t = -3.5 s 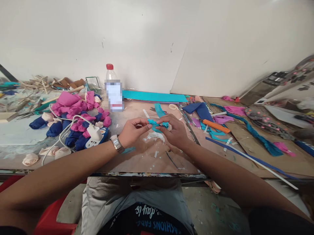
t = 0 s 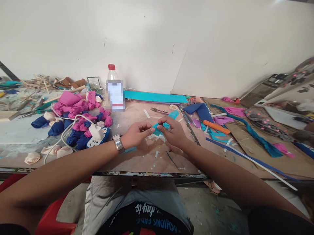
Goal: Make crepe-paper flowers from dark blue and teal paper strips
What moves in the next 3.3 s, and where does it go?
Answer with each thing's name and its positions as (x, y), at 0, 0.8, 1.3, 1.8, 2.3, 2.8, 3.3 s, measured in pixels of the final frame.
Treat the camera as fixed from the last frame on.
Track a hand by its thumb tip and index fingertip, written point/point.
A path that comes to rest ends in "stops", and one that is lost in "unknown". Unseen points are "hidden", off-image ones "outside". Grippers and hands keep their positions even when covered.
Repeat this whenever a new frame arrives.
left hand: (157, 129)/(154, 133) (156, 129)/(154, 129) (156, 127)/(155, 127) (156, 129)/(156, 128) (156, 128)/(157, 127) (156, 128)/(158, 128) (157, 130)/(159, 128)

